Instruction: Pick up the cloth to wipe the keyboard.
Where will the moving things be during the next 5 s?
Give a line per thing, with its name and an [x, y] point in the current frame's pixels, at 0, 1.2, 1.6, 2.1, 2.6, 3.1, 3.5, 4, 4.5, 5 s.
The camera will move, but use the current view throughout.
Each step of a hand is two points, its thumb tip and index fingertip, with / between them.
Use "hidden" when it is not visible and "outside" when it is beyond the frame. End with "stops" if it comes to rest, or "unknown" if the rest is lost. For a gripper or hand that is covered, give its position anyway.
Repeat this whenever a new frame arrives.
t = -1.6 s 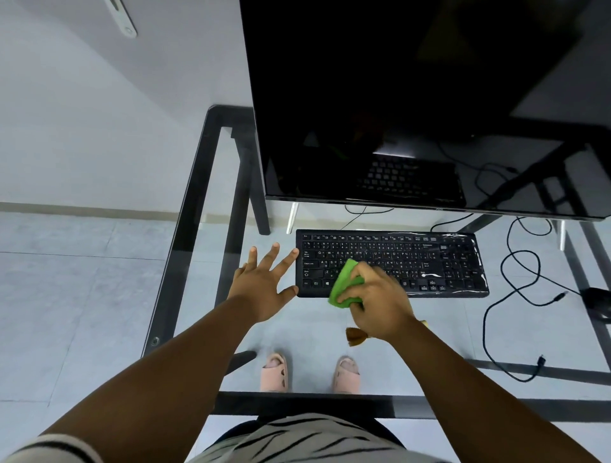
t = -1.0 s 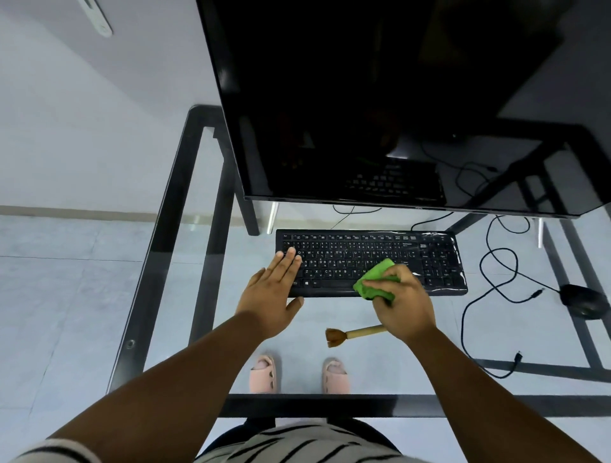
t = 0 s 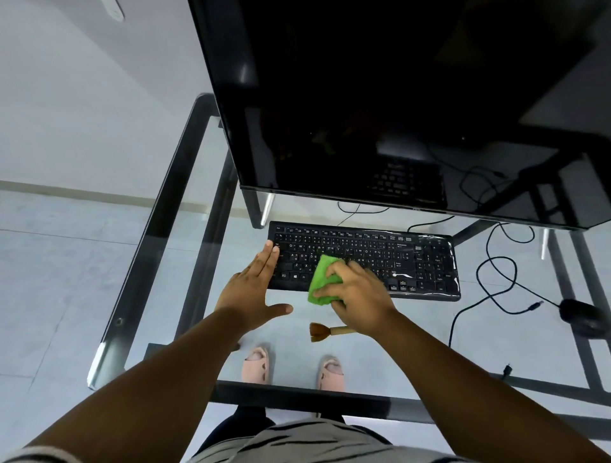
green cleaning cloth: [326, 280] [414, 281] [414, 278] [402, 289] [437, 291] [468, 289] [465, 264] [462, 266] [458, 245] [445, 237]
left hand: [294, 305]/[274, 244] [343, 292]/[327, 249] [347, 295]/[331, 251] [347, 295]/[331, 251] [348, 299]/[336, 253] [367, 295]/[357, 248] [378, 295]/[356, 248] [379, 295]/[356, 242] [379, 293]/[352, 241] [364, 290]/[333, 235]
right hand: [335, 301]/[315, 294] [412, 294]/[406, 277] [415, 291]/[405, 278] [407, 312]/[393, 303] [440, 310]/[425, 300] [467, 301]/[458, 289] [466, 274]/[454, 262] [462, 271]/[454, 258] [459, 248]/[451, 239] [447, 241]/[438, 232]

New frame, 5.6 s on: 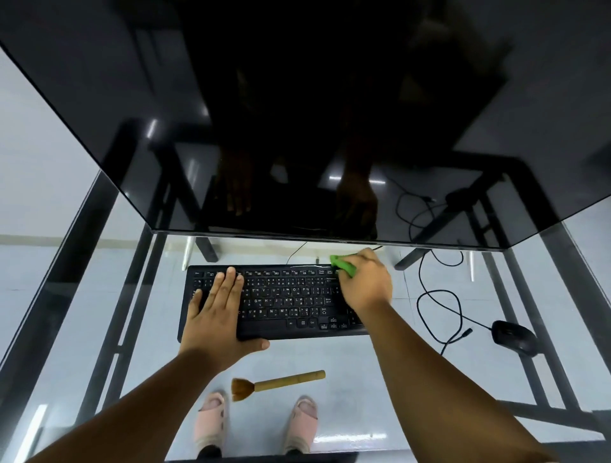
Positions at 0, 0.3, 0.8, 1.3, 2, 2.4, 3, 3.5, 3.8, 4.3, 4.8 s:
green cleaning cloth: [343, 265] [334, 260] [300, 263] [287, 267] [301, 284] [311, 285] [313, 294] [291, 298] [285, 300] [281, 289] [254, 276]
left hand: [271, 336]/[237, 272] [258, 338]/[228, 270] [242, 339]/[221, 270] [234, 336]/[204, 267] [245, 288]/[249, 280] [294, 283]/[278, 267] [294, 294]/[292, 289] [263, 290]/[257, 276] [211, 295]/[206, 270] [206, 317]/[195, 277] [216, 334]/[187, 273]
right hand: [343, 269]/[337, 259] [336, 262]/[333, 259] [299, 264]/[295, 258] [284, 269]/[280, 261] [308, 285]/[317, 283] [321, 289]/[329, 276] [324, 286]/[327, 279] [302, 280]/[307, 264] [293, 321]/[280, 279] [287, 306]/[282, 263] [260, 297]/[256, 263]

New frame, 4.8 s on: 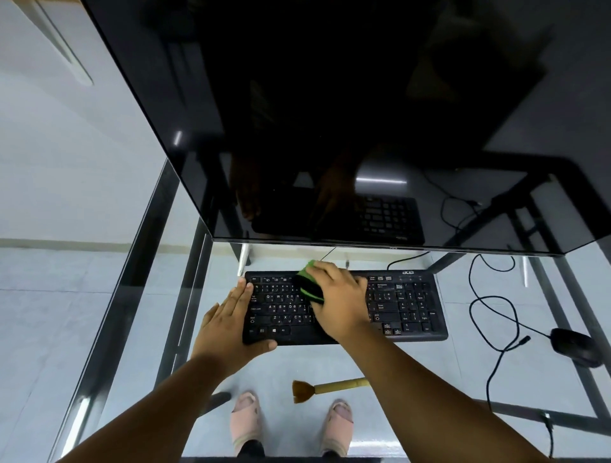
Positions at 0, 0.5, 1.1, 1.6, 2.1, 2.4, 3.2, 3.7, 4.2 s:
green cleaning cloth: [308, 282] [343, 273] [270, 294] [249, 305] [249, 330] [259, 353] [271, 349] [350, 349] [364, 352]
left hand: [276, 337]/[247, 279] [269, 341]/[242, 278] [258, 345]/[233, 283] [232, 349]/[212, 285] [224, 347]/[208, 290] [212, 324]/[209, 289] [246, 320]/[215, 288] [245, 321]/[230, 288] [295, 338]/[273, 290]
right hand: [315, 302]/[310, 269] [344, 287]/[346, 262] [291, 310]/[265, 284] [270, 317]/[244, 294] [272, 337]/[240, 320] [284, 352]/[249, 348] [297, 356]/[260, 341] [374, 369]/[342, 353] [388, 370]/[357, 352]

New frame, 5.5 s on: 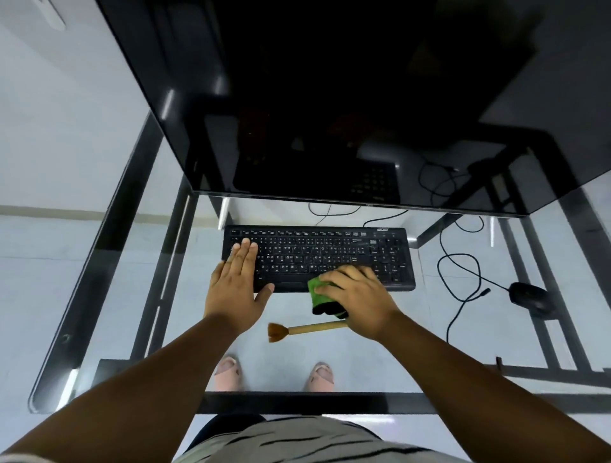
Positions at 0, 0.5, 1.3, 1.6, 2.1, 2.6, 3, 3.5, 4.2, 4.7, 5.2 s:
green cleaning cloth: [324, 297] [380, 295] [381, 249] [368, 262] [359, 262] [325, 268] [291, 270] [274, 272] [349, 231] [387, 232] [402, 233]
left hand: [270, 281]/[250, 243] [327, 284]/[305, 229] [330, 293]/[312, 223] [329, 292]/[304, 223] [322, 290]/[295, 224] [291, 290]/[261, 227] [269, 291]/[237, 228] [253, 294]/[222, 229] [271, 285]/[239, 223] [291, 283]/[264, 219] [319, 288]/[295, 221]
right hand: [346, 314]/[318, 291] [396, 317]/[373, 290] [384, 266]/[381, 238] [379, 278]/[366, 252] [372, 279]/[354, 254] [344, 282]/[319, 258] [312, 284]/[284, 260] [299, 280]/[265, 263] [355, 245]/[353, 221] [394, 251]/[390, 225] [411, 249]/[406, 226]

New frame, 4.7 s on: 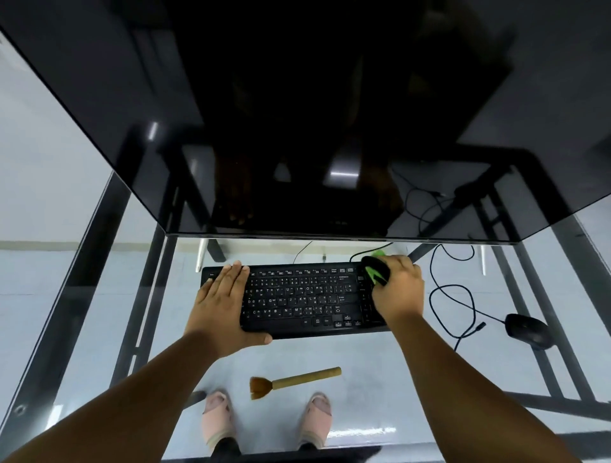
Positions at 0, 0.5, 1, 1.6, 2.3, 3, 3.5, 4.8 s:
green cleaning cloth: [375, 267] [391, 267] [380, 258] [382, 270] [404, 275] [349, 266] [339, 284] [236, 374]
left hand: [274, 333]/[243, 261] [304, 336]/[277, 262] [311, 336]/[285, 262] [310, 338]/[285, 261] [313, 325]/[285, 266] [315, 262]/[325, 268] [328, 275]/[312, 244] [220, 345]/[228, 326]
right hand: [383, 287]/[378, 259] [401, 284]/[395, 260] [389, 271]/[380, 248] [395, 290]/[378, 262] [425, 266]/[421, 262] [365, 280]/[363, 258] [355, 276]/[357, 282] [295, 389]/[293, 381]

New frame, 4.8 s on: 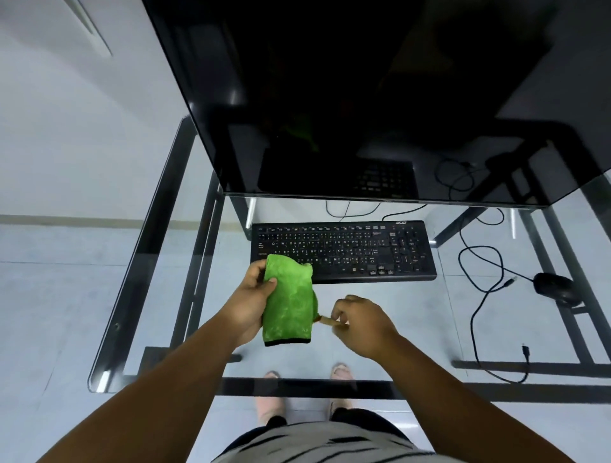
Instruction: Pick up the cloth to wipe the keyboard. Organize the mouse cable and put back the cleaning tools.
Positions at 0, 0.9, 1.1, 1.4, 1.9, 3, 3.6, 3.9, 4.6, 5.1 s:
green cleaning cloth: [288, 301] [296, 324] [299, 310] stops
black keyboard: [342, 252] [342, 252] [340, 253] [340, 253] [343, 236] [341, 226] [335, 227] stops
black wired mouse: [557, 288] [557, 288] [557, 288] [557, 288] [557, 288] [557, 288] [557, 287] [548, 274] [496, 221] [491, 224]
left hand: [274, 280]/[280, 265] [296, 306]/[263, 276] [285, 282]/[259, 254] [295, 277]/[274, 245] [295, 255]/[283, 223] [321, 241]/[309, 216] [430, 252]/[414, 222] [433, 252]/[417, 221] [409, 244]/[391, 217] [408, 245]/[390, 217]
right hand: [335, 324]/[333, 319] [349, 299]/[356, 298] [373, 277]/[390, 254] [379, 288]/[399, 235] [383, 270]/[405, 223] [421, 239]/[436, 215] [559, 297]/[555, 268] [548, 289]/[558, 264] [486, 223]/[501, 223] [505, 219]/[510, 222]

